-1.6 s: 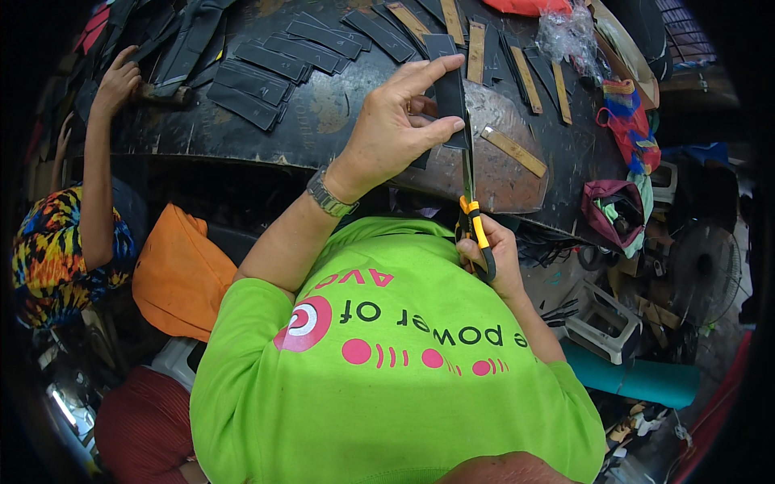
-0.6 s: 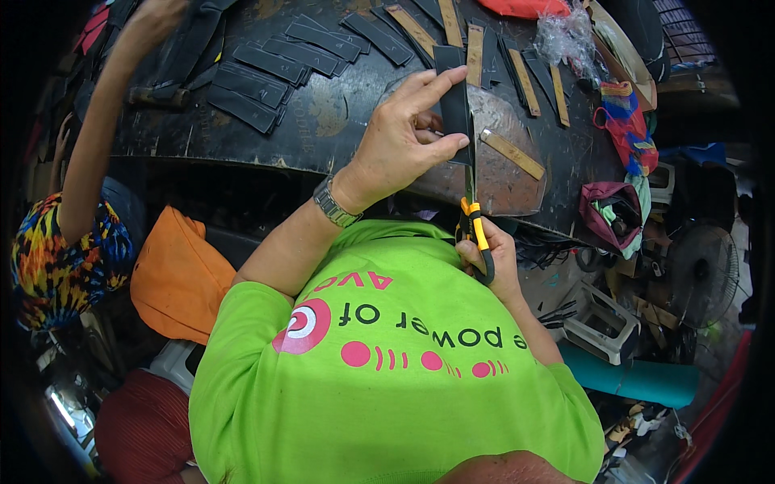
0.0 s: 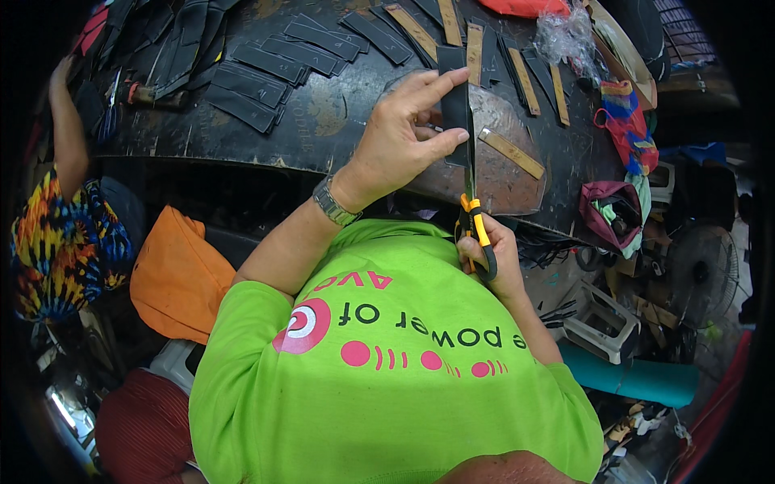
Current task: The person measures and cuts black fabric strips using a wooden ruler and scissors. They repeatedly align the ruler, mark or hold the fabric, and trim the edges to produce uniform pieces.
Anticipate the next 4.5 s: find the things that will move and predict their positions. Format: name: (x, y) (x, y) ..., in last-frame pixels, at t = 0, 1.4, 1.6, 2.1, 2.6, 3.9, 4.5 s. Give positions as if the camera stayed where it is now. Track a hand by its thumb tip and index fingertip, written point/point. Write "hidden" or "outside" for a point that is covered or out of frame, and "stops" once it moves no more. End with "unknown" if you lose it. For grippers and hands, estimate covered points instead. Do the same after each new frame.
black fabric strip: (455, 105) (464, 121) (460, 121) (467, 132) (468, 135) (475, 143) (477, 146)
left hand: (462, 137)/(468, 70) (469, 152)/(476, 85) (467, 141)/(472, 79) (473, 155)/(475, 93) (472, 157)/(475, 94) (476, 167)/(484, 104) (479, 171)/(488, 109)

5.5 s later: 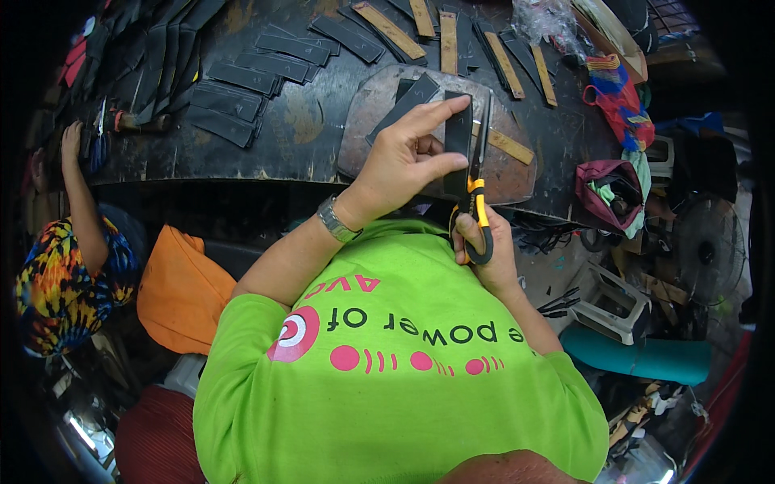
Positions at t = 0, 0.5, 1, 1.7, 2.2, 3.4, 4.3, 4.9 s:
yellow and black scissors: (476, 183) (488, 174) (569, 199) (476, 196) (444, 187) (444, 196) (425, 195) (426, 193)
black fabric strip: (458, 140) (378, 102) (521, 115) (559, 137) stops
left hand: (459, 163)/(465, 102) (381, 83)/(423, 67) (527, 109)/(544, 68) (448, 85)/(460, 67) (393, 134)/(392, 103) (436, 154)/(448, 157) (420, 148)/(432, 150) (418, 149)/(432, 152)
right hand: (457, 216)/(455, 220) (473, 209)/(465, 207) (535, 235)/(529, 210) (457, 235)/(454, 228) (429, 231)/(435, 229) (435, 250)/(438, 237) (558, 127)/(561, 119) (567, 128)/(571, 134)

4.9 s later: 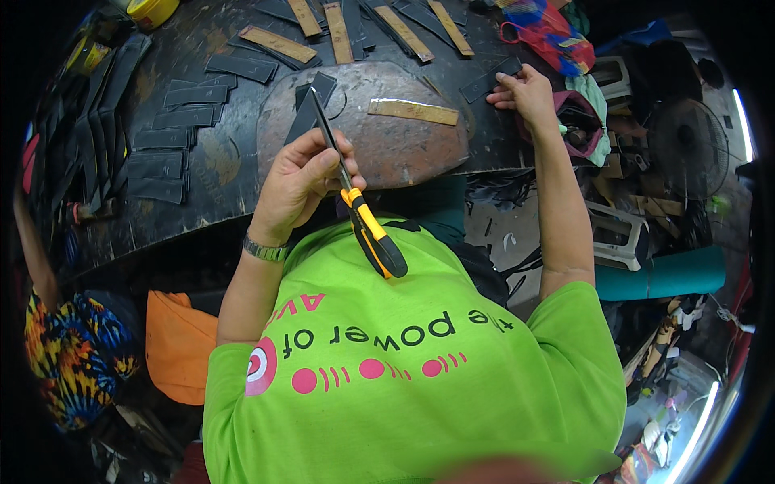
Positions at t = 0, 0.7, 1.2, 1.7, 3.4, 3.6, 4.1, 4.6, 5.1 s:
flat wooden ruler: (413, 111) (410, 109) (424, 116) (495, 83) (493, 75) (501, 51) (494, 75) (489, 76) (488, 79)
right hand: (495, 73)/(502, 78) (434, 120)/(433, 99) (452, 110)/(447, 96) (510, 73)/(502, 66) (515, 63)/(520, 59) (531, 53)/(532, 49) (522, 65)/(517, 54) (510, 68)/(510, 56) (506, 69)/(507, 58)

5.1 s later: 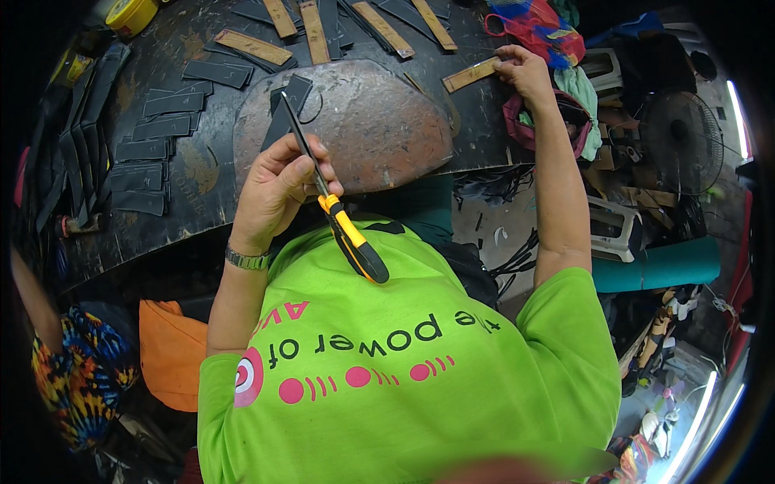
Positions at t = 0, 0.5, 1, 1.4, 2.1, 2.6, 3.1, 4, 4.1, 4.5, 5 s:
yellow and black scissors: (327, 198) (327, 198) (326, 197) (326, 196) (326, 197) (326, 197) (328, 198) (287, 179) (235, 167) (207, 149) (217, 143)
black fabric strip: hidden hidden hidden hidden (477, 73) (470, 89) (458, 86) (380, 129) stops
flat wooden ruler: (473, 74) (470, 74) (470, 75) (470, 76) (470, 74) (467, 85) (456, 94) (401, 122) stops
right hand: (492, 63)/(493, 51) (489, 66)/(494, 54) (486, 70)/(484, 51) (485, 70)/(482, 55) (496, 83)/(497, 68) (506, 100)/(501, 91) (499, 108)/(495, 98) (434, 120)/(427, 100) (434, 120)/(427, 100) (435, 118)/(426, 100) (435, 112)/(425, 91)

